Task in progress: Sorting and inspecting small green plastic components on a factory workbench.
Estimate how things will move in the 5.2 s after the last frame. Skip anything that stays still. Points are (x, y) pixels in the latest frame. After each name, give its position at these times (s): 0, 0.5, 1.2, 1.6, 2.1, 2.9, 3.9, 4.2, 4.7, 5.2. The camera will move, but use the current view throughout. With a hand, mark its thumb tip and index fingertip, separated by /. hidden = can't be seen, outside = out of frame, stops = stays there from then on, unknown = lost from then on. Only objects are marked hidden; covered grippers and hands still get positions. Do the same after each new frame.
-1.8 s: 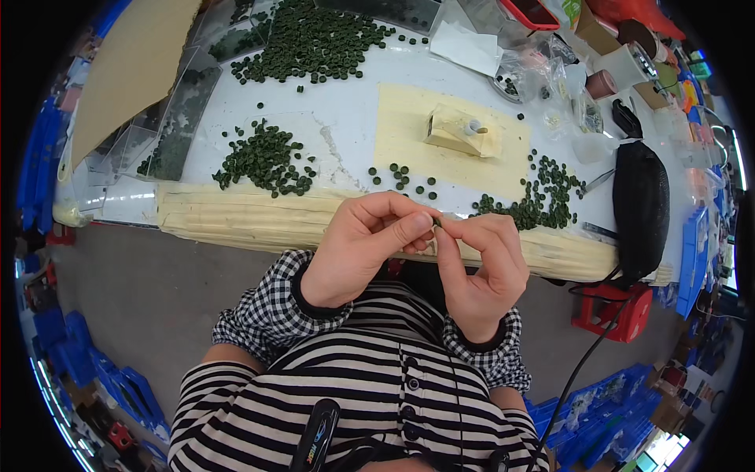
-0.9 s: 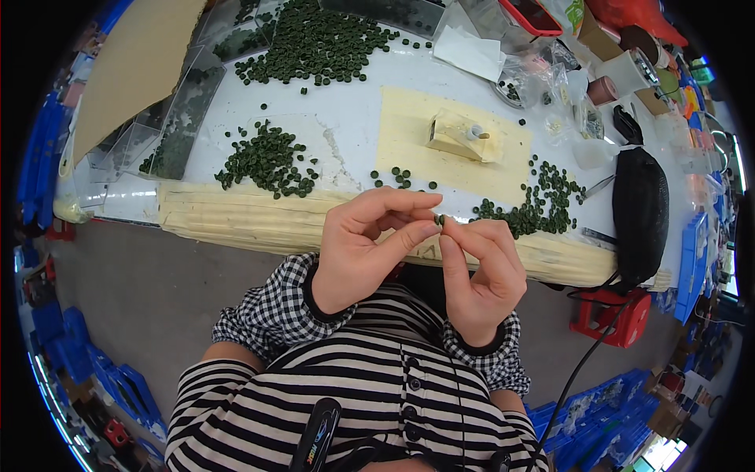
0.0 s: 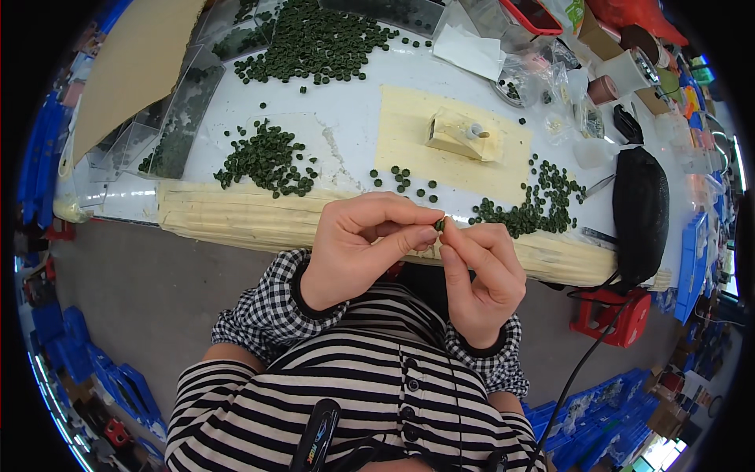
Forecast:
small green plastic disc: (439, 224) (436, 224) (438, 227) (437, 227) (436, 227) (388, 207) (375, 191) stops
left hand: (423, 237)/(437, 218) (417, 230)/(431, 216) (420, 235)/(432, 217) (419, 234)/(432, 218) (419, 234)/(430, 220) (373, 213)/(381, 203) (298, 172)/(301, 151) (310, 185)/(320, 167) (298, 189)/(316, 166) (291, 174)/(306, 153)
right hand: (441, 246)/(447, 221) (433, 252)/(440, 223) (436, 252)/(443, 224) (435, 252)/(439, 226) (433, 250)/(438, 226) (501, 215)/(508, 198) (475, 218)/(482, 217) (479, 220)/(482, 214) (478, 218)/(480, 209) (473, 218)/(479, 206)

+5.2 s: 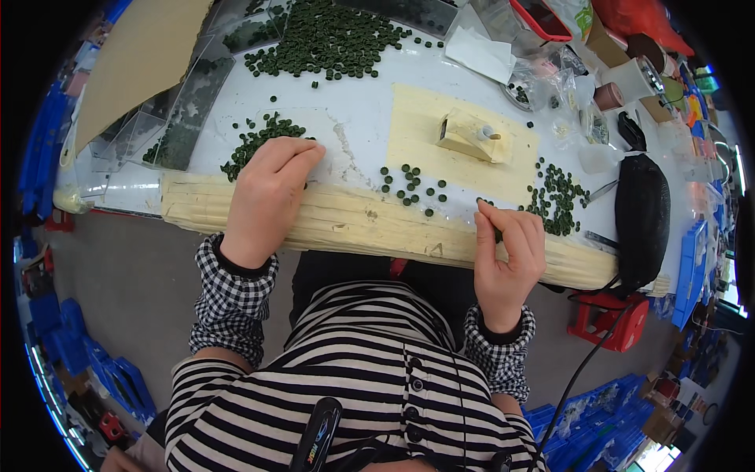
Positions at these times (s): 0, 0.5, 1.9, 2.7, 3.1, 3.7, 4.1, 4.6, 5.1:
small green plastic disc: hidden hidden (481, 202) (462, 218) (454, 218) stops
handful of green plastic parts: hidden (255, 123) hidden (400, 214) (402, 215) hidden hidden hidden hidden
left hand: (299, 168)/(316, 148) (234, 116)/(247, 101) (388, 168)/(413, 161) (434, 219)/(446, 207) (435, 211)/(447, 214) (439, 208)/(450, 213) (448, 206)/(452, 200) (436, 228)/(442, 211) (436, 228)/(446, 209)
right hand: (480, 218)/(487, 207) (483, 220)/(486, 205) (484, 217)/(489, 211) (458, 230)/(467, 219) (456, 228)/(468, 219) (458, 230)/(463, 220) (452, 233)/(462, 211) (452, 239)/(459, 218) (453, 241)/(458, 219)

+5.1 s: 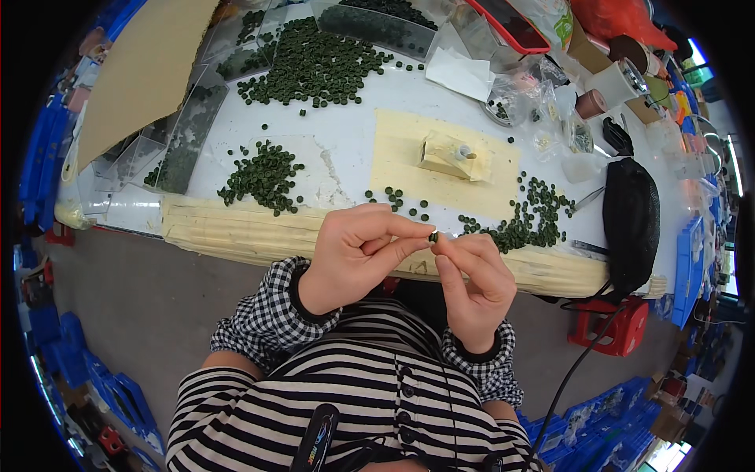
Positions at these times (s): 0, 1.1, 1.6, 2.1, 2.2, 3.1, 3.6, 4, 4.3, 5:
small green plastic disc: (433, 237) (429, 243) (431, 241) (428, 245) (428, 246) (386, 230) (386, 230) hidden hidden hidden
small green plastic disc: hidden hidden hidden hidden hidden hidden hidden (466, 223) (462, 226) (458, 238)
handful of green plastic parts: hidden hidden hidden hidden hidden hidden (333, 207) (367, 226) hidden hidden
left hand: (418, 247)/(426, 228) (416, 249)/(424, 237) (417, 248)/(424, 235) (414, 251)/(422, 238) (415, 252)/(422, 239) (378, 237)/(381, 226) (334, 182)/(361, 176) (361, 191)/(394, 210) (397, 219)/(431, 210) (401, 234)/(426, 222)
right hand: (435, 258)/(438, 237) (430, 266)/(433, 248) (429, 264)/(434, 242) (427, 264)/(431, 246) (430, 265)/(430, 248) (462, 226)/(467, 217) (462, 227)/(470, 222) (469, 231)/(479, 228) (463, 236)/(468, 218) (459, 246)/(458, 233)

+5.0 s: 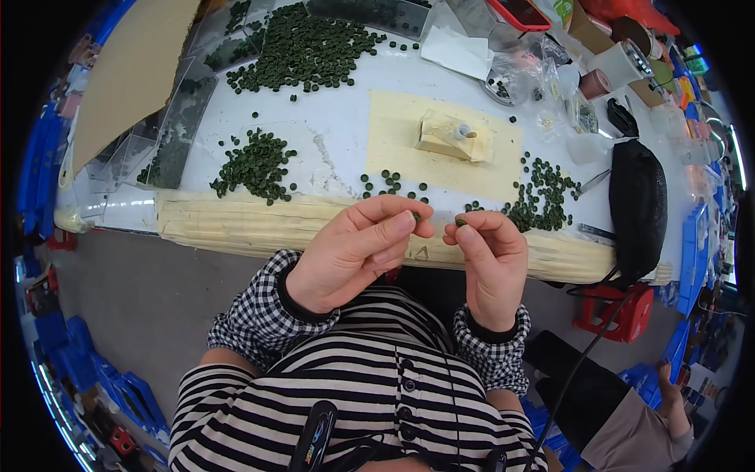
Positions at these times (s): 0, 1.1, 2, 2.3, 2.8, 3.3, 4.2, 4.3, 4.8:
small green plastic disc: (460, 222) (432, 230) (432, 231) (431, 233) (428, 234) (428, 233) (419, 222) (392, 207) (368, 208)
left hand: (400, 219)/(425, 206) (419, 239)/(422, 226) (415, 241)/(429, 220) (417, 242)/(428, 223) (412, 237)/(426, 223) (413, 242)/(422, 225) (403, 229)/(411, 213) (376, 218)/(384, 200) (360, 213)/(363, 204)
right hand: (461, 230)/(460, 217) (435, 241)/(442, 227) (429, 258)/(433, 233) (428, 255)/(434, 234) (426, 256)/(432, 233) (426, 256)/(431, 232) (432, 244)/(438, 221) (463, 227)/(470, 209) (471, 213)/(478, 207)

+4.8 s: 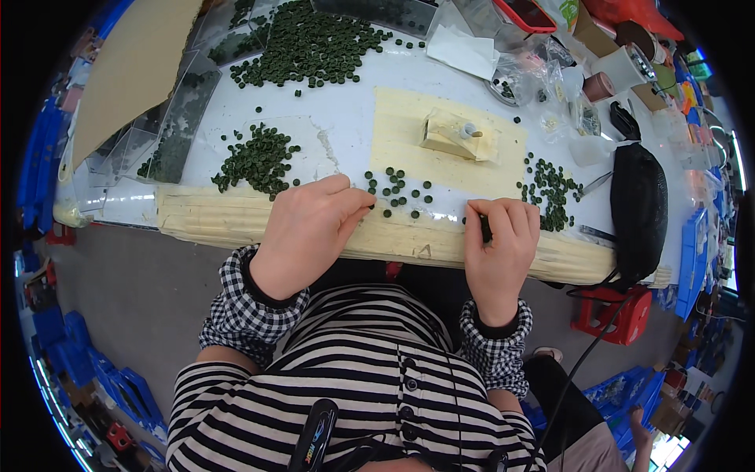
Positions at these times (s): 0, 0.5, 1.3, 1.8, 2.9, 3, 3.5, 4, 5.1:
small green plastic disc: hidden hidden (466, 223) (466, 222) (431, 229) (431, 230) (453, 224) (441, 226) (435, 227)
handful of green plastic parts: hidden (353, 179) (366, 210) hidden (381, 223) (383, 223) (379, 223) (382, 225) hidden
left hand: (363, 210)/(366, 201) (341, 167)/(366, 152) (396, 203)/(421, 185) (402, 217)/(420, 195) (418, 233)/(425, 218) (418, 236)/(425, 220) (413, 231)/(422, 215) (422, 233)/(429, 218) (421, 240)/(432, 216)
right hand: (474, 212)/(481, 207) (468, 220)/(475, 207) (471, 233)/(466, 218) (471, 232)/(473, 222) (434, 237)/(443, 230) (432, 237)/(443, 228) (450, 237)/(450, 217) (441, 237)/(447, 223) (437, 246)/(444, 228)

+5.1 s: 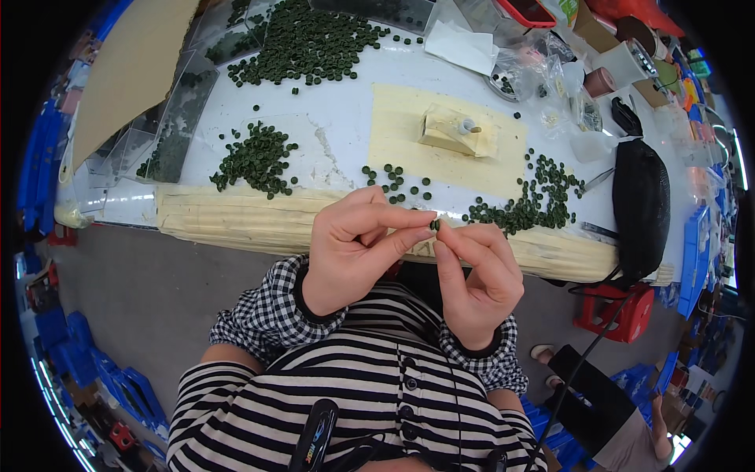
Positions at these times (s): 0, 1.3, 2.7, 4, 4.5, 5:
small green plastic disc: (434, 224) (432, 228) (391, 217) hidden hidden hidden
small green plastic disc: hidden hidden hidden (467, 217) (460, 218) (452, 224)
left hand: (419, 237)/(430, 213) (414, 236)/(427, 216) (383, 223)/(385, 212) (384, 173)/(423, 179) (400, 195)/(425, 189) (404, 207)/(431, 198)
right hand: (436, 244)/(443, 225) (434, 254)/(439, 228) (482, 202)/(488, 199) (467, 228)/(466, 211) (464, 228)/(458, 213) (451, 237)/(454, 221)

